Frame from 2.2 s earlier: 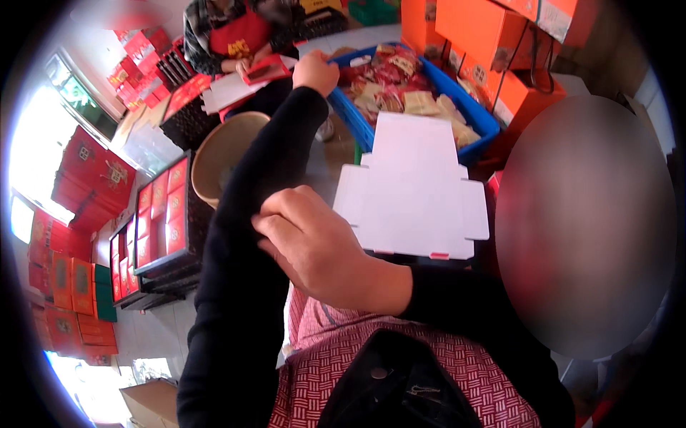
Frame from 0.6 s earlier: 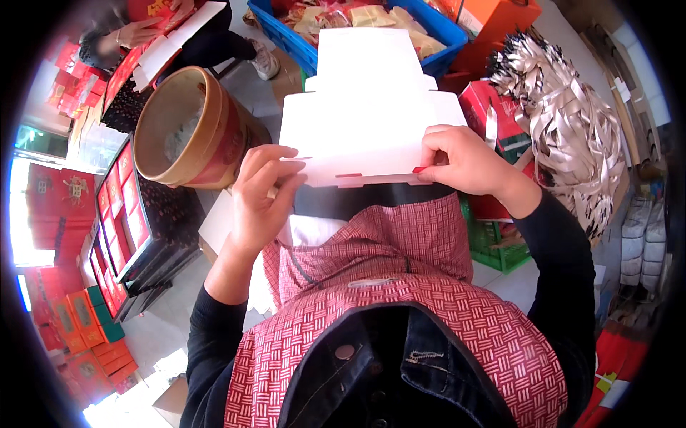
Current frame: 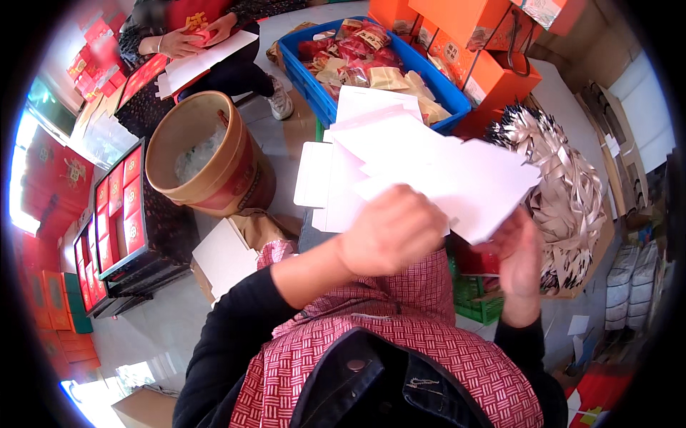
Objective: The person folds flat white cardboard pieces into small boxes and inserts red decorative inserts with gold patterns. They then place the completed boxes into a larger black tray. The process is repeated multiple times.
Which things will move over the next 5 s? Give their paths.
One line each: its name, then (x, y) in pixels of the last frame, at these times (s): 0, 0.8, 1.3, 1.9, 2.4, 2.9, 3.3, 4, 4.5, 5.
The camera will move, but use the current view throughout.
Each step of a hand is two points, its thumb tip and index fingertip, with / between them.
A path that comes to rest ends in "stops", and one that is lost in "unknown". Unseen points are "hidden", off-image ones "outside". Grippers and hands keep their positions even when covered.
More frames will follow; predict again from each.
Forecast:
red cardboard box with white inside and gold emblem: (439, 171) (408, 192) (389, 262) (368, 248) (356, 240) (347, 237) (342, 235) (338, 232) stops
left hand: (424, 232)/(437, 222) (296, 187)/(308, 171) (358, 273)/(357, 244) (356, 264)/(357, 257) (350, 249)/(354, 247) (338, 239)/(345, 236) (333, 237)/(343, 234) (330, 233)/(341, 233) (326, 229)/(337, 232) (323, 230)/(336, 231)
right hand: (528, 220)/(505, 199) (489, 166)/(473, 141) (455, 235)/(431, 227) (363, 225)/(348, 220) (361, 221)/(340, 214) (360, 224)/(338, 214) (368, 230)/(343, 217) stops

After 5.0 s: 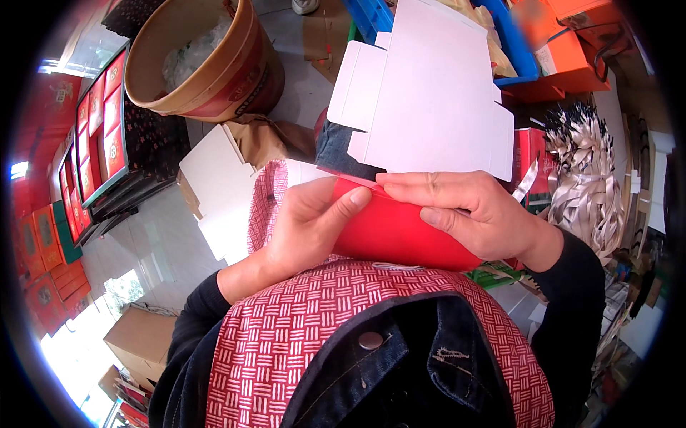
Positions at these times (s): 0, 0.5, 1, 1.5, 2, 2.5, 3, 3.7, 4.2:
red cardboard box with white inside and gold emblem: (394, 227) (392, 226) (390, 228) (390, 229) (386, 228) (409, 223) (400, 228) (394, 234) (379, 237)
left hand: (362, 195)/(372, 191) (362, 197)/(373, 190) (361, 199)/(372, 191) (362, 201)/(374, 191) (360, 199)/(373, 191) (363, 205)/(370, 177) (353, 229)/(345, 199) (365, 231)/(347, 186) (353, 216)/(361, 204)
right hand: (422, 209)/(389, 190) (418, 211)/(386, 191) (415, 210)/(385, 193) (416, 211)/(383, 196) (413, 214)/(386, 195) (421, 184)/(401, 165) (406, 184)/(395, 176) (408, 208)/(396, 198) (407, 218)/(390, 207)

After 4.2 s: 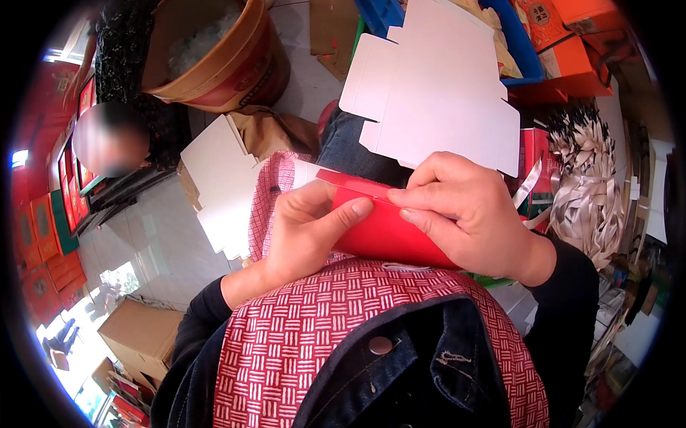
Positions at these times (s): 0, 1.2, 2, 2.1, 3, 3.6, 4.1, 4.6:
red cardboard box with white inside and gold emblem: (388, 227) (403, 195) (444, 93) (449, 97) (439, 97) (435, 99) (427, 101) (421, 104)
left hand: (362, 205)/(370, 194) (320, 155)/(328, 144) (450, 154)/(441, 124) (446, 149)/(437, 113) (433, 155)/(429, 118) (434, 157)/(429, 120) (429, 167)/(429, 137) (435, 179)/(440, 154)
right hand: (417, 208)/(400, 197) (496, 221)/(473, 148) (458, 168)/(462, 131) (467, 175)/(474, 138) (485, 143)/(474, 127) (481, 164)/(481, 134) (475, 167)/(475, 137) (466, 172)/(474, 140)

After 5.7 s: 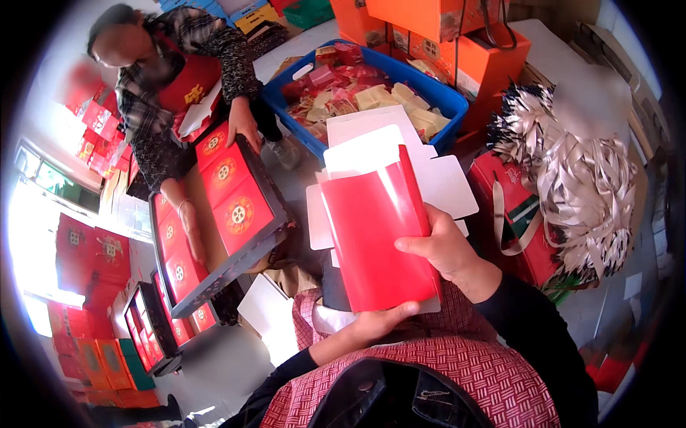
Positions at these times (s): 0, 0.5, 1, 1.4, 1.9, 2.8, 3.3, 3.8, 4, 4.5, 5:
red cardboard box with white inside and gold emblem: (377, 230) (381, 259) (385, 260) (381, 254) (380, 256) (382, 257) (386, 258) (384, 260) (382, 264) (370, 274) (363, 191)
left hand: (414, 309)/(422, 284) (353, 246)/(310, 199) (350, 233)/(345, 205) (336, 219)/(345, 203) (340, 219)/(340, 204) (346, 225)/(344, 200) (341, 225)/(341, 206) (338, 225)/(340, 209) (335, 224)/(337, 212) (352, 240)/(352, 220) (264, 222)/(277, 214)
right hand: (398, 241)/(393, 214) (402, 276)/(403, 237) (424, 211)/(408, 193) (409, 195)/(410, 173) (360, 178)/(363, 186) (363, 184)/(360, 183) (411, 191)/(407, 185) (406, 185)/(402, 185) (412, 194)/(416, 194) (374, 237)/(373, 223) (415, 132)/(426, 120)

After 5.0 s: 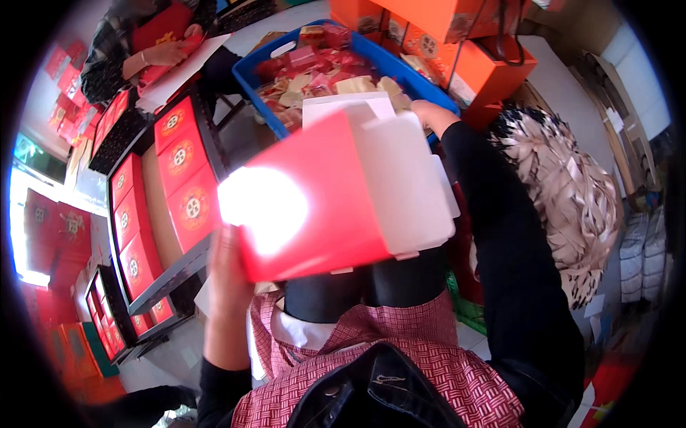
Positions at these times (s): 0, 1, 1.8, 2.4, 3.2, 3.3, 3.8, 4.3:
red cardboard box with white inside and gold emblem: (327, 198) (362, 234) (353, 314) (341, 300) (335, 297) (338, 297) (342, 297) (351, 301)
left hand: (215, 230)/(230, 218) (314, 288)/(293, 262) (312, 285)/(319, 254) (303, 272)/(311, 262) (308, 275)/(290, 246) (308, 275)/(290, 244) (304, 273)/(304, 259) (323, 275)/(318, 257)
right hand: (388, 130)/(401, 118) (412, 257)/(438, 204) (387, 278)/(386, 236) (387, 265)/(391, 250) (330, 255)/(314, 243) (335, 250)/(321, 241) (375, 203)/(367, 194) (375, 235)/(374, 228)

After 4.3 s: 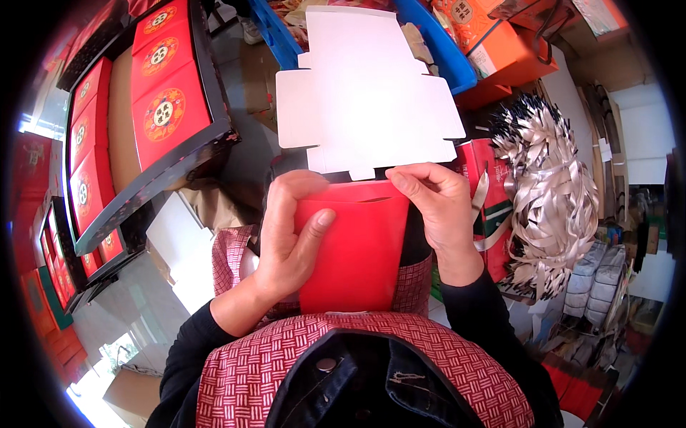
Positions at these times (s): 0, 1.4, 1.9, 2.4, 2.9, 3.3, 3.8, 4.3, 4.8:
red cardboard box with white inside and gold emblem: (354, 248) (356, 248) (376, 95) (292, 109) (102, 138) (115, 139) (135, 127) (121, 134) (128, 130)
left hand: (327, 211)/(324, 188) (341, 210)/(325, 193) (222, 143)/(285, 137) (231, 194)/(239, 168) (101, 171)/(78, 164) (91, 163)/(95, 169) (103, 108)/(102, 126) (92, 109)/(89, 96) (102, 106)/(93, 96)
right hand: (394, 177)/(392, 170) (423, 196)/(417, 157) (360, 197)/(355, 152) (312, 194)/(306, 155) (283, 202)/(283, 156) (238, 131)/(252, 94) (231, 75)/(241, 60) (220, 81)/(229, 67) (225, 76)/(233, 64)

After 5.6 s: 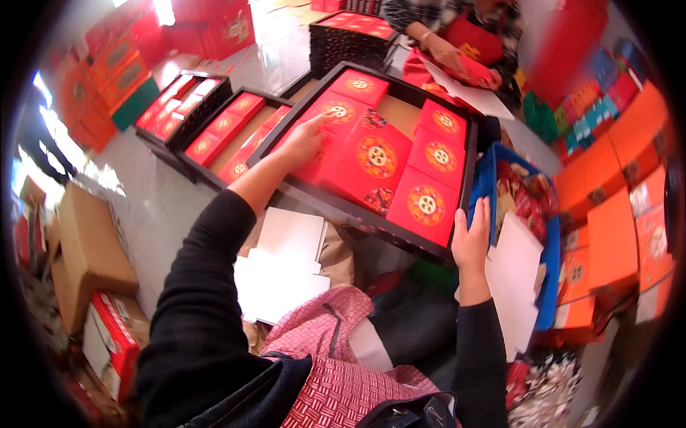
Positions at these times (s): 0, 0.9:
red cardboard box with white inside and gold emblem: (370, 163) (382, 157)
right hand: (459, 211)/(470, 196) (337, 169)/(343, 168)

